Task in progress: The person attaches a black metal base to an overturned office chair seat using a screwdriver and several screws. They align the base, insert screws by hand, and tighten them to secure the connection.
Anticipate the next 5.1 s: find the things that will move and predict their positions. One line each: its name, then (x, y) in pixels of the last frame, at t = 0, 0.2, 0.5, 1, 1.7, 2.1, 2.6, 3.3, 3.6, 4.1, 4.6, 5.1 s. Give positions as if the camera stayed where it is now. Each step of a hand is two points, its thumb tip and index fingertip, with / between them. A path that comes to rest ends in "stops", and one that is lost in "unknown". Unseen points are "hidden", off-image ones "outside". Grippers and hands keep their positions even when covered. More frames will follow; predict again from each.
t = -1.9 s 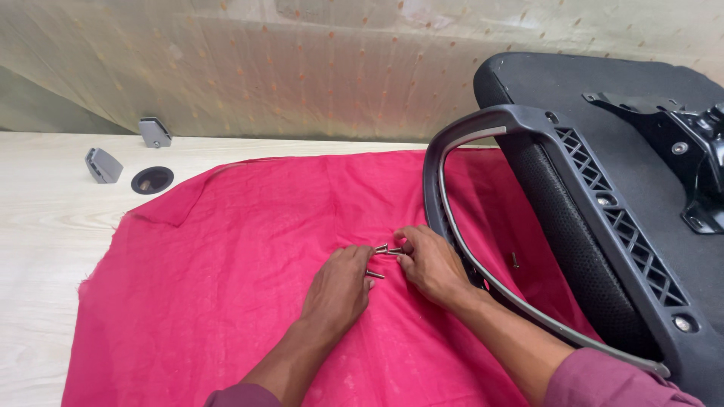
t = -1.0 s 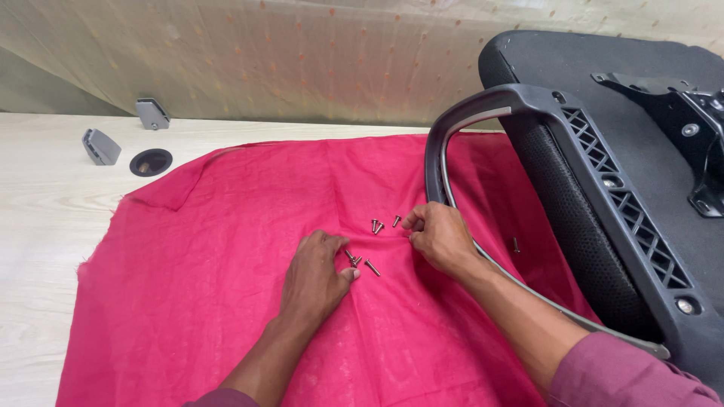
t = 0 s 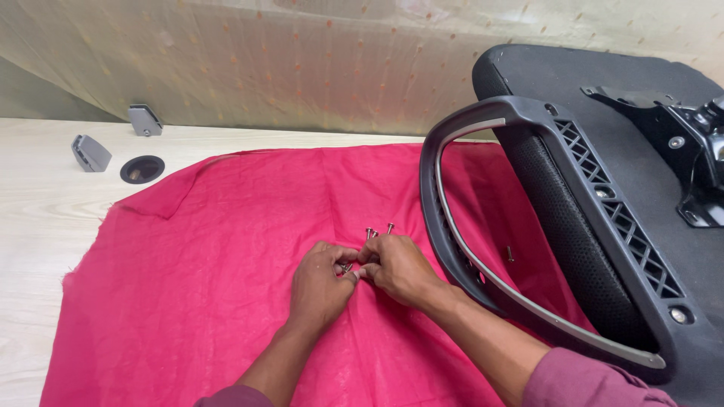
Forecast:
silver screw: (389, 228) (389, 228) (389, 228) (389, 228) (389, 228) (392, 226) (397, 229) (405, 233) (445, 227) (577, 171) (596, 163) (611, 156)
left hand: (358, 273)/(356, 257) (351, 273)/(355, 256) (351, 271)/(353, 257) (356, 263)/(349, 252) (344, 238)/(342, 222) (379, 232)/(371, 214) (371, 238)/(368, 232) (378, 230)/(380, 215) (427, 205)/(425, 187) (587, 142)/(591, 126) (674, 159)/(678, 147) (656, 161)/(654, 141)
right hand: (361, 269)/(362, 262) (363, 272)/(363, 263) (370, 271)/(365, 263) (411, 231)/(411, 235) (396, 233)/(402, 217) (389, 234)/(397, 219) (382, 236)/(396, 241) (411, 232)/(404, 222) (439, 205)/(430, 201) (584, 145)/(567, 129) (668, 168)/(649, 140) (687, 140)/(675, 126)

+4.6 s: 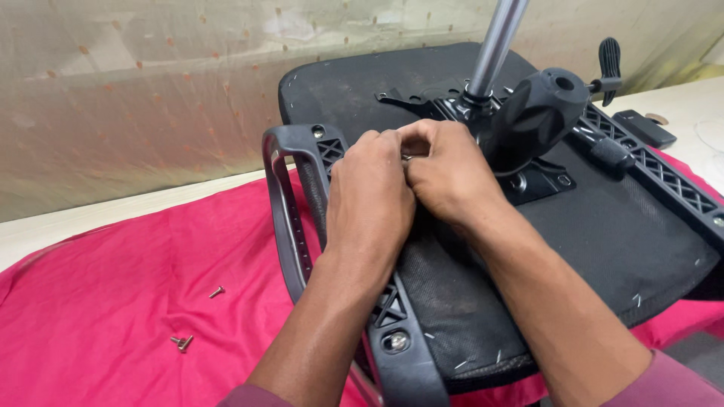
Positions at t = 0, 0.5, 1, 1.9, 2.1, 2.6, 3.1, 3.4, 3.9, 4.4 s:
silver screw: hidden hidden (407, 174) (445, 167) stops
silver screw: (356, 173) (388, 157) (424, 153) (408, 147) stops
left hand: (392, 162)/(397, 148) (399, 161)/(397, 141) (377, 151)/(382, 121) (433, 196)/(427, 169) (456, 205)/(457, 183) (475, 209)/(458, 187) (475, 210)/(461, 188) (470, 206)/(451, 191) (467, 200)/(455, 196) (468, 204)/(441, 177)
right hand: (406, 167)/(389, 142) (411, 137)/(401, 125) (442, 147)/(437, 119) (484, 184)/(476, 168) (479, 193)/(470, 176) (485, 193)/(471, 178) (479, 192)/(480, 182) (478, 195)/(461, 181) (465, 189)/(463, 186) (475, 190)/(466, 184)

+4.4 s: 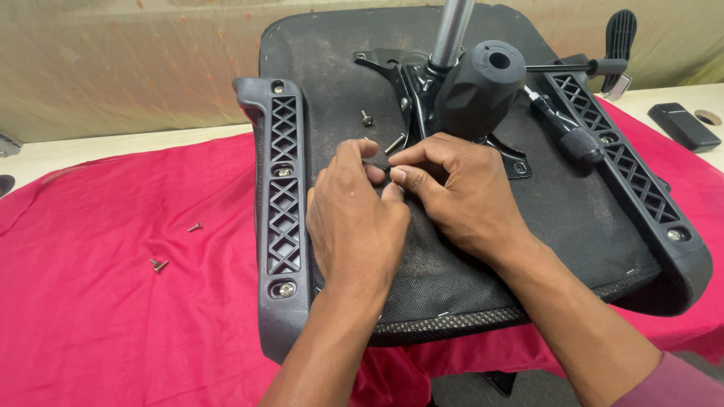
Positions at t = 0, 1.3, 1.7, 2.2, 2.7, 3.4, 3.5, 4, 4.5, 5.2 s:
silver screw: (395, 144) (395, 144) (395, 144) (395, 144) (395, 144) (373, 127) (373, 123) (408, 165) (431, 183) (523, 163)
left hand: (394, 185)/(370, 153) (397, 179)/(375, 141) (399, 189)/(385, 141) (365, 146)/(357, 144) (379, 137)/(364, 120) (369, 127)/(362, 131) (369, 124)/(360, 130) (397, 167)/(393, 166) (425, 187)/(419, 178) (532, 194)/(515, 167)
right hand: (400, 171)/(396, 163) (390, 178)/(396, 171) (392, 172)/(406, 169) (400, 160)/(415, 177) (404, 155)/(417, 175) (408, 156)/(420, 179) (407, 156)/(420, 177) (415, 178)/(404, 148) (447, 186)/(442, 179) (548, 159)/(545, 145)

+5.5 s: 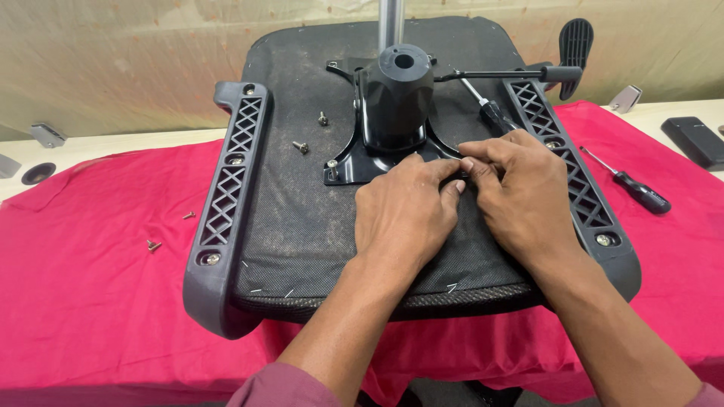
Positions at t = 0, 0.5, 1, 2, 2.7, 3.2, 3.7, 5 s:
silver screw: (465, 167) (448, 156) hidden hidden hidden (446, 152) (449, 148) hidden
left hand: (461, 183)/(459, 167) (455, 179)/(446, 167) (440, 193)/(436, 171) (437, 197)/(426, 161) (441, 173)/(425, 169) (440, 171)/(421, 143) (450, 173)/(432, 146) (456, 183)/(438, 157)
right hand: (469, 160)/(464, 144) (458, 150)/(469, 153) (455, 152)/(458, 142) (449, 147)/(459, 150) (452, 155)/(478, 160) (456, 150)/(466, 148) (462, 145)/(459, 139) (459, 152)/(474, 151)

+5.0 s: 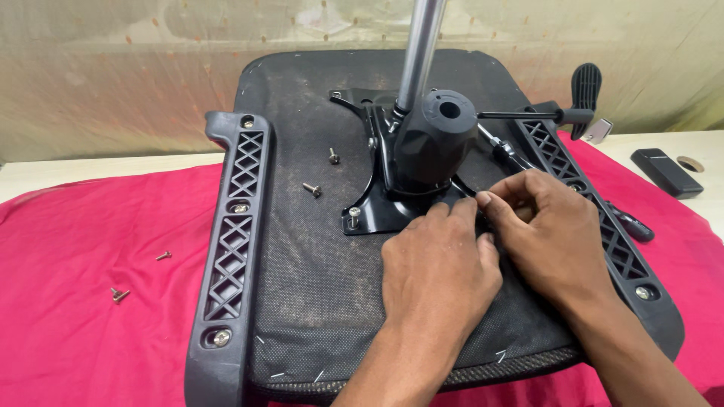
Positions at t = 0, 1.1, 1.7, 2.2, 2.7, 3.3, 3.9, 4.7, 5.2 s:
silver screw: (312, 190) (312, 190) hidden hidden hidden (332, 179) hidden hidden hidden
left hand: (491, 238)/(467, 208) (474, 218)/(458, 209) (343, 179)/(321, 146) (330, 156)/(328, 158) (342, 189)/(335, 183) (330, 180)/(324, 172) (330, 149)/(320, 156) (374, 86)/(365, 97) (342, 73)/(339, 92)
right hand: (484, 200)/(496, 199) (480, 204)/(495, 201) (479, 192)/(500, 206) (484, 191)/(497, 204) (481, 188)/(496, 207) (485, 195)/(496, 208) (503, 133)/(506, 132) (395, 74)/(395, 78) (432, 82)/(429, 79)

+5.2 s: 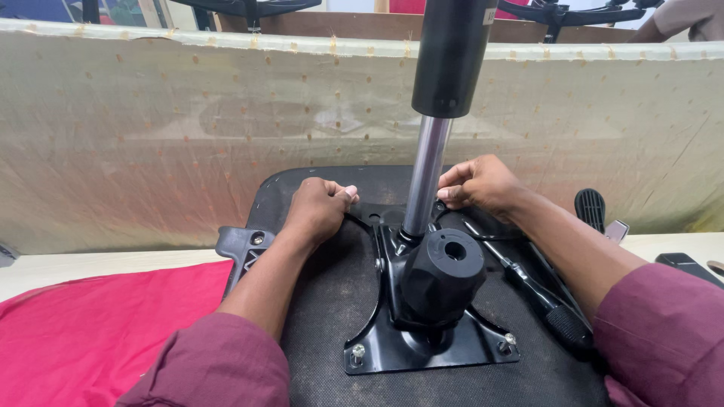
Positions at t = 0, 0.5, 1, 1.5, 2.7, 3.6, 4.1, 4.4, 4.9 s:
left hand: (355, 188)/(352, 202) (349, 183)/(340, 200) (337, 186)/(336, 201) (341, 192)/(337, 194) (347, 188)/(344, 199) (347, 191)/(346, 195) (345, 195)/(345, 190) stops
right hand: (441, 193)/(439, 189) (450, 200)/(447, 193) (449, 204)/(447, 198) (445, 194)/(444, 193) (440, 198)/(437, 199) (439, 196)/(436, 197) (432, 199)/(445, 202) stops

